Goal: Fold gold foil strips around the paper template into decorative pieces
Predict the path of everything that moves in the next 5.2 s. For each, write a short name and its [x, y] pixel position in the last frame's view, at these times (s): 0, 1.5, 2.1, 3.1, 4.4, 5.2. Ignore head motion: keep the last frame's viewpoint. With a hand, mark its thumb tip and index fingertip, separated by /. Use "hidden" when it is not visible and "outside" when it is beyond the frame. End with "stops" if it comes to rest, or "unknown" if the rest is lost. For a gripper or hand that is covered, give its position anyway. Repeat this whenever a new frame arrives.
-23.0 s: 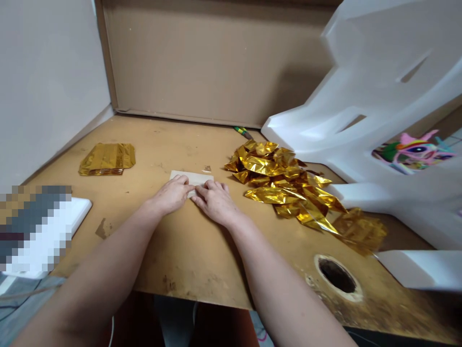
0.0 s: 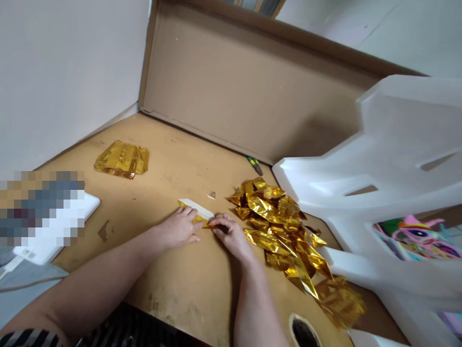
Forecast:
left hand: [199, 239]/[203, 223] [196, 243]/[203, 226] [196, 243]/[203, 229] [195, 243]/[202, 228] [190, 214]/[193, 217] [191, 216]/[194, 209]
right hand: [214, 228]/[208, 227] [204, 219]/[211, 216] [213, 217]/[216, 215] [206, 216]/[201, 216] [206, 222]/[204, 223] [202, 222]/[203, 220]

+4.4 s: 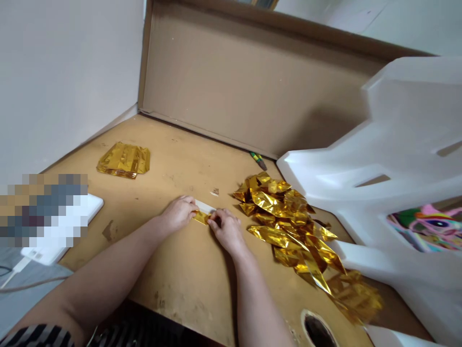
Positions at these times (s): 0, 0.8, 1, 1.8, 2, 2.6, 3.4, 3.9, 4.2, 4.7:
left hand: [194, 212]/[197, 215] [195, 214]/[198, 207] [193, 213]/[198, 209] [187, 208]/[191, 209] [188, 208]/[192, 208] [187, 203]/[192, 195] [187, 204]/[191, 198] [187, 203]/[190, 201] [187, 202]/[189, 203] [187, 210]/[190, 207]
right hand: [210, 220]/[209, 221] [206, 220]/[208, 218] [209, 219]/[207, 214] [208, 220]/[206, 213] [208, 220]/[205, 212] [211, 216]/[204, 211] [210, 215]/[207, 207] [210, 215]/[206, 212] stops

